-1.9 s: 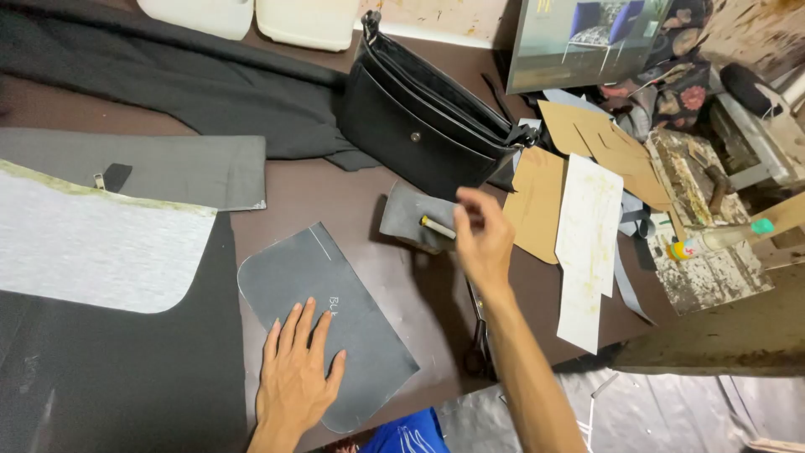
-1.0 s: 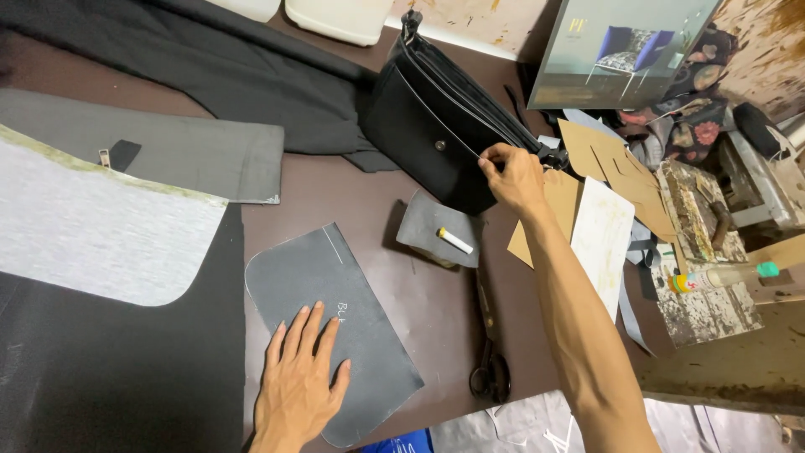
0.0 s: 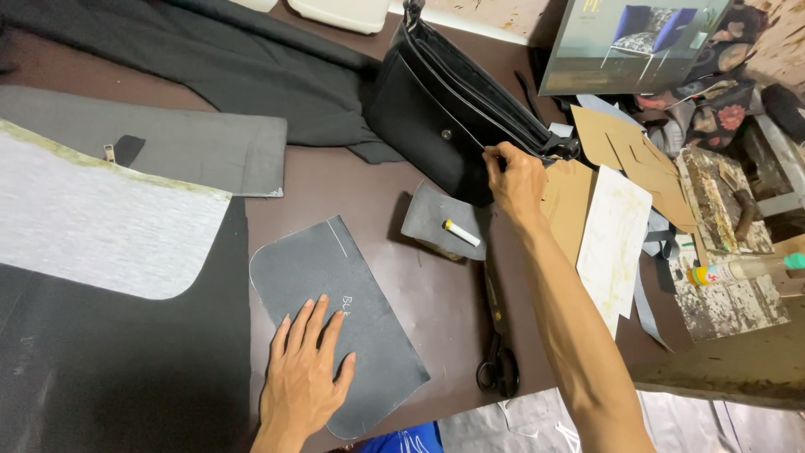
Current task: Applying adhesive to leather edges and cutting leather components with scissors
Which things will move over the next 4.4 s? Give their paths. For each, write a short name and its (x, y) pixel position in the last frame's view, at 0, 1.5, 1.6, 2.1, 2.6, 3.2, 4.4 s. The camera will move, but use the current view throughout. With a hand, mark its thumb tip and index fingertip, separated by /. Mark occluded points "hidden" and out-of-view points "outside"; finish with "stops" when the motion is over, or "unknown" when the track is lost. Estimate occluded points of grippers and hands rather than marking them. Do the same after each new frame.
right hand: (489, 154)/(488, 152) (486, 176)/(482, 156) (484, 178)/(482, 157) (480, 178)/(487, 152) (393, 313)/(394, 310) (390, 311)/(395, 319) (399, 356)/(407, 334)

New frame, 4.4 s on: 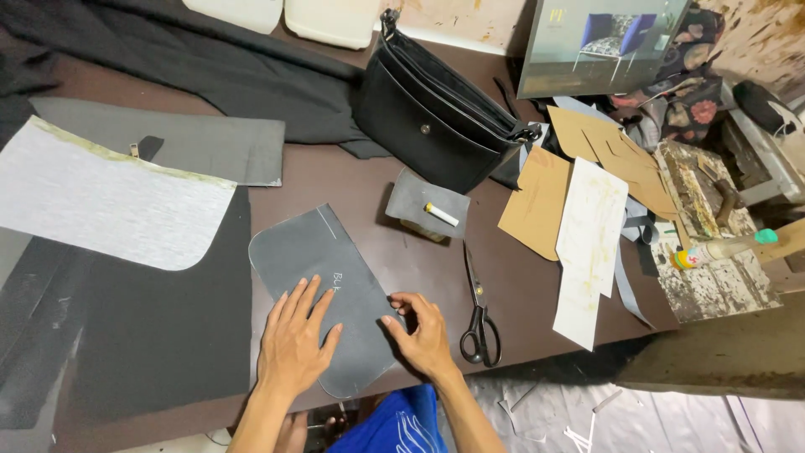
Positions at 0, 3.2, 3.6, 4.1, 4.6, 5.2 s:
black leather panel with pale backing, marked BLK: (330, 294) (330, 294) (330, 294) (330, 294) (334, 311) (340, 327)
left hand: (338, 324)/(330, 289) outside (427, 448)/(422, 432) (357, 359)/(365, 349) (273, 283)/(264, 242) (255, 327)/(241, 296)
right hand: (383, 319)/(391, 300) (363, 316)/(382, 285) (369, 320)/(389, 286) (379, 337)/(387, 289) (406, 351)/(401, 303) (396, 283)/(399, 289)

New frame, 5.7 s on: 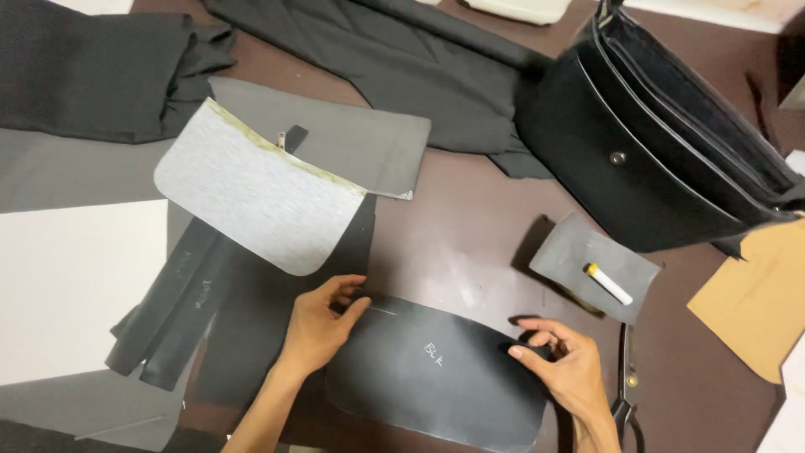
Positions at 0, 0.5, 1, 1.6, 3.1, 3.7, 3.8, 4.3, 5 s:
black leather panel with pale backing, marked BLK: (435, 375) (446, 362) (447, 357) (452, 355) (444, 349) stops
white glue applicator with yellow tip: (609, 284) (609, 284) (609, 284) (609, 284) (604, 300) (697, 328) (749, 352) (779, 387) (710, 371)
small gray leather scrap: (594, 268) (594, 268) (594, 268) (594, 268) (594, 268) (657, 274) (698, 282) (771, 329) (667, 337)
small tub of yellow glue: (577, 299) hidden hidden hidden hidden (583, 285) stops
left hand: (366, 302)/(365, 281) (363, 292)/(369, 286) (364, 287)/(360, 268) (366, 289)/(359, 267) (559, 314)/(560, 211) (559, 308)/(571, 236) (563, 308)/(575, 251) (558, 304)/(568, 251) (547, 308)/(562, 241)
right hand: (512, 347)/(518, 328) (547, 334)/(551, 326) (551, 332)/(566, 316) (559, 327)/(567, 318) (553, 308)/(587, 285) (674, 299)/(671, 311) (733, 320)/(721, 332) (759, 356)/(758, 370) (701, 375)/(706, 360)

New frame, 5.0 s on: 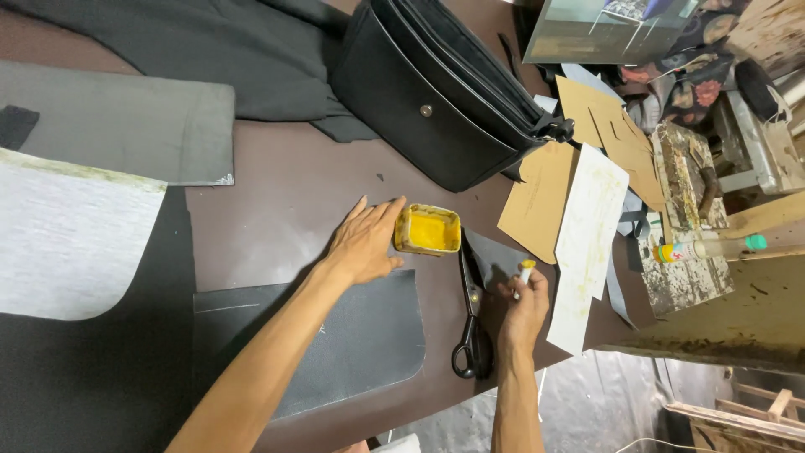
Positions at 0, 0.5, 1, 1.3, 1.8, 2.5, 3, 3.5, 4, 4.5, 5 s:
black leather panel with pale backing, marked BLK: (317, 347) (317, 347) (317, 347) (317, 347) (317, 347) (317, 347) (313, 340) (378, 343) (296, 308) (302, 310) (309, 352)
white glue applicator with yellow tip: (523, 276) (457, 232) (441, 224) (439, 227) (453, 228) (469, 253) (481, 263) (530, 270) (492, 256) (483, 265) (481, 265)
left hand: (403, 266)/(402, 201) (374, 401)/(379, 338) (375, 393)/(379, 339) (375, 394)/(380, 340) (376, 395)/(380, 341) (376, 392)/(379, 340) (372, 371)/(376, 337) (350, 368)/(360, 337) (184, 315)/(123, 286) (186, 305)/(192, 269) (199, 371)/(176, 331)
right hand: (519, 280)/(520, 268) (459, 233)/(455, 228) (442, 223)/(442, 215) (441, 227)/(439, 218) (459, 225)/(456, 223) (476, 246)/(474, 255) (491, 256)/(485, 258) (549, 264)/(536, 265) (505, 259)/(505, 250) (494, 264)/(495, 257) (493, 261)/(494, 259)

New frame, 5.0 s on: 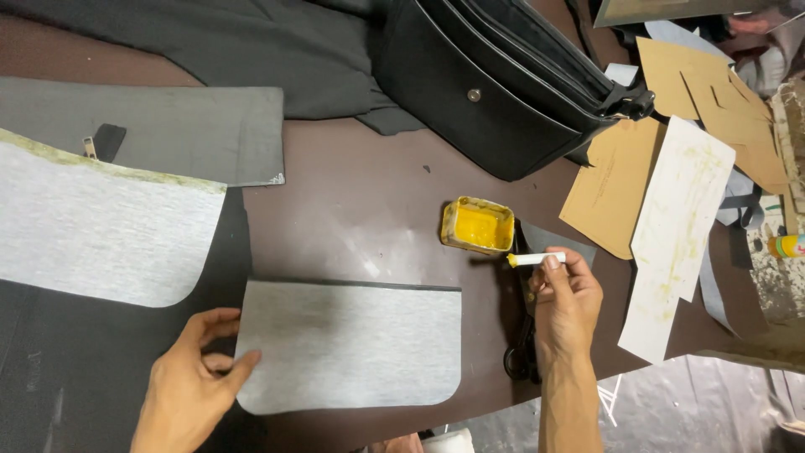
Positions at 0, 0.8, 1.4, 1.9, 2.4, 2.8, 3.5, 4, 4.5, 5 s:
white glue applicator with yellow tip: (536, 259) (406, 282) (386, 274) (394, 276) (398, 278) stops
left hand: (257, 356)/(238, 318) (407, 308)/(412, 285) (396, 291)/(395, 284) (400, 290)/(399, 282) (401, 293)/(399, 288) stops
right hand: (548, 256)/(550, 253) (412, 300)/(420, 294) (544, 132)/(549, 121) (535, 121)/(540, 119) (530, 123)/(534, 124) (529, 125)/(533, 133) (529, 125)/(532, 127) stops

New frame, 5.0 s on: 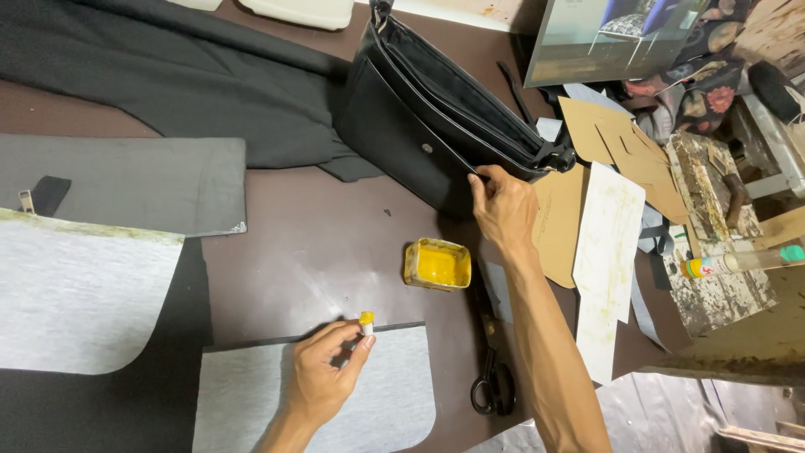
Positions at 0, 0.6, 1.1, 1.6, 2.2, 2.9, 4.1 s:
right hand: (473, 174)/(477, 172) (478, 170)/(474, 169) (471, 167)/(470, 168) (471, 167)/(470, 169) (469, 168)/(470, 169) (467, 170)/(468, 170) (458, 164)/(460, 166)

